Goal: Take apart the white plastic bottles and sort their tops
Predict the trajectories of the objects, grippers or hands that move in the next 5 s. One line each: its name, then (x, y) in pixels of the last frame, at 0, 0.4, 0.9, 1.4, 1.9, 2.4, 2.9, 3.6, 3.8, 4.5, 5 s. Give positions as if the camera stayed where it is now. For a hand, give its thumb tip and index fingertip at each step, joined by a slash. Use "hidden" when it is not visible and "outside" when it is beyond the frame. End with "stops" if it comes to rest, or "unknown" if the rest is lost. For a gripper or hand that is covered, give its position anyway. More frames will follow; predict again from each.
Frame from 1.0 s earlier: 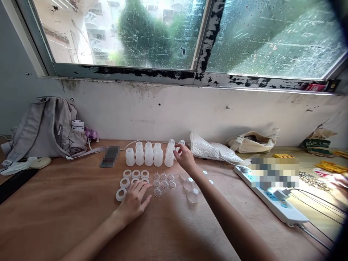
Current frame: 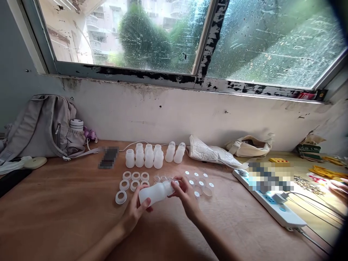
white plastic bottle: (152, 195) (152, 206) (155, 212) (158, 211) (160, 209) (152, 208) (145, 194) (145, 198) (148, 198) (143, 204) (143, 199)
clear bottle cap: (173, 187) (174, 204) (179, 209) (182, 204) (183, 201) (196, 188) (210, 196) (204, 199) stops
white screw ring: (167, 188) (169, 205) (174, 209) (177, 206) (178, 203) (168, 200) (159, 185) (159, 189) (163, 191) (154, 184) (153, 183)
clear silicone nipple: hidden hidden hidden hidden hidden (174, 197) (164, 183) (164, 186) (167, 188) (158, 180) (157, 178)
left hand: (150, 197)/(148, 187) (154, 202)/(152, 200) (155, 211)/(154, 205) (158, 209)/(157, 206) (160, 207)/(158, 205) (154, 216)/(149, 202) (148, 194)/(143, 190) (142, 192)/(144, 195) (148, 197)/(147, 197) (140, 199)/(150, 212) (141, 195)/(150, 205)
right hand: (173, 181)/(174, 181) (170, 191)/(175, 204) (181, 199)/(178, 208) (185, 192)/(184, 205) (185, 188)/(184, 202) (196, 176)/(198, 192) (210, 195)/(211, 190) (180, 196)/(181, 190) (158, 187)/(163, 187) (146, 184)/(153, 182) (151, 185)/(153, 179)

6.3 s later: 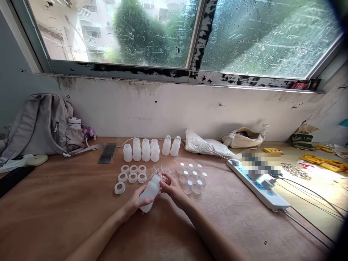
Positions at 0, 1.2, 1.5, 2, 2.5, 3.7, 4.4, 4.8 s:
white plastic bottle: (149, 196) (147, 200) (148, 198) (150, 199) (151, 201) (151, 200) (140, 181) (148, 184)
white screw ring: (157, 180) (156, 184) (155, 182) (158, 183) (160, 184) (160, 185) (155, 196) (155, 199)
clear silicone nipple: (159, 175) (158, 179) (158, 177) (161, 178) (162, 179) (163, 181) (156, 194) (155, 196)
left hand: (153, 199)/(155, 191) (150, 198)/(156, 198) (151, 197)/(156, 197) (154, 200)/(159, 198) (154, 200)/(159, 197) (155, 203)/(159, 198) (141, 183)/(142, 176) (149, 193)/(145, 176)
right hand: (160, 182)/(159, 175) (159, 183)/(158, 180) (161, 183)/(156, 175) (162, 183)/(159, 178) (163, 186)/(159, 176) (160, 187)/(156, 183) (154, 202)/(156, 184) (156, 181)/(159, 170)

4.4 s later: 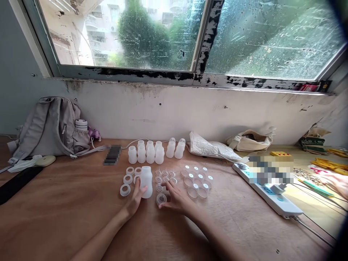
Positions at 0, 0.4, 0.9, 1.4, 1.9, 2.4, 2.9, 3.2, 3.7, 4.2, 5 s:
white plastic bottle: (146, 183) (154, 187) (170, 158) stops
white screw ring: (162, 199) (161, 202) (160, 201) (158, 202) (157, 200) (158, 202) (158, 202) (156, 201) (153, 201) (139, 192) hidden
clear silicone nipple: (162, 197) (161, 199) (161, 199) (159, 199) (158, 197) (159, 199) (159, 200) (168, 189) stops
left hand: (147, 186)/(147, 178) (155, 196)/(151, 179) (161, 215)/(162, 194) (160, 209)/(159, 196) (158, 207)/(158, 198) (160, 208)/(156, 201) (159, 209)/(155, 201) (156, 209)/(154, 198) (154, 206)/(155, 196) (141, 194)/(142, 184) (146, 192)/(151, 184)
right hand: (160, 205)/(162, 187) (163, 184)/(165, 172) (170, 155)/(171, 150) (168, 156)/(169, 150) (158, 200)/(158, 199) (161, 198)/(158, 200) (161, 200)/(158, 200) (167, 188)/(168, 186) (168, 189)/(167, 184) (169, 189)/(167, 184) (176, 140)/(176, 137)

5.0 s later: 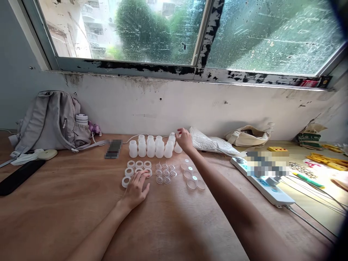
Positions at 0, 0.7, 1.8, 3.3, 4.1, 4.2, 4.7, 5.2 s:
white plastic bottle: (171, 141) (171, 128) (155, 187) (153, 193) (153, 192) (147, 185) (149, 185) (152, 188)
clear bottle cap: (173, 135) (180, 120) (173, 179) (174, 186) (175, 184) (183, 177) (215, 175) (213, 184)
white screw ring: (172, 138) (176, 123) (168, 181) (169, 188) (167, 187) (161, 179) (163, 179) (165, 182)
left hand: (147, 184)/(151, 176) (146, 184)/(150, 176) (155, 192)/(153, 178) (156, 200)/(155, 189) (154, 197)/(154, 183) (150, 191)/(149, 180) (151, 191)/(150, 178) (153, 194)/(152, 180)
right hand: (176, 134)/(176, 132) (176, 121)/(178, 117) (172, 172)/(173, 179) (175, 175)/(179, 186) (178, 172)/(181, 183) (183, 170)/(184, 180) (212, 170)/(214, 165) (212, 183)/(213, 178)

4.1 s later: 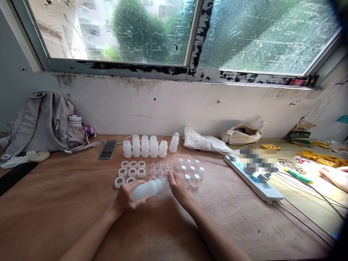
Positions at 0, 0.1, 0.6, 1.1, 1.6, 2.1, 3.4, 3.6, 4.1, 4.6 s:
white plastic bottle: (145, 191) (139, 185) (142, 184) (144, 187) (143, 187) (143, 186) (141, 185) (140, 185) (138, 184) (135, 180)
clear bottle cap: (167, 183) (175, 176) (206, 173) (206, 182) stops
white screw ring: (159, 186) (153, 178) (155, 178) (157, 181) (157, 179) (155, 177) (155, 179) (154, 178) (152, 176) (150, 174)
left hand: (146, 196)/(146, 182) (142, 190)/(141, 179) (143, 190)/(143, 178) (145, 193)/(145, 179) (147, 193)/(145, 179) (146, 189)/(147, 190) (142, 187)/(141, 183) (142, 189)/(141, 182) (139, 189)/(138, 179) (136, 186)/(136, 175)
right hand: (171, 171)/(173, 182) (175, 169)/(176, 179) (203, 168)/(205, 163) (204, 181)/(206, 176) (171, 184)/(170, 176) (153, 168)/(158, 177) (157, 181)/(153, 175) (157, 171)/(153, 169) (156, 168)/(160, 178) (156, 170)/(156, 172)

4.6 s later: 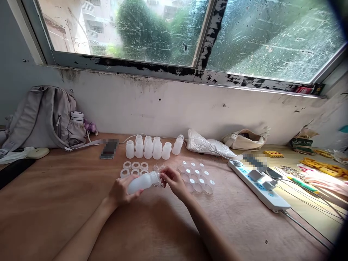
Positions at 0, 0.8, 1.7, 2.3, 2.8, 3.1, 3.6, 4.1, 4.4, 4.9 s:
white plastic bottle: (139, 183) (136, 170) (154, 161) (165, 138) (164, 144) stops
white screw ring: (155, 178) (154, 193) (153, 194) (152, 194) stops
clear silicone nipple: (160, 176) (155, 189) (154, 191) stops
left hand: (140, 190)/(140, 178) (137, 179)/(134, 164) (146, 185)/(138, 167) (153, 199)/(154, 188) (154, 200)/(154, 188) (154, 199)/(154, 187) (153, 198)/(154, 188) (154, 198)/(154, 186) (153, 197)/(152, 187) (150, 196)/(153, 190)
right hand: (161, 173)/(161, 175) (153, 186)/(156, 189) (168, 161)/(168, 162) (169, 134)/(169, 135) (165, 139)/(166, 138) (165, 139)/(167, 139) (165, 140)/(166, 140) (166, 138)/(166, 139) (160, 154)/(158, 154) (154, 194)/(154, 192)

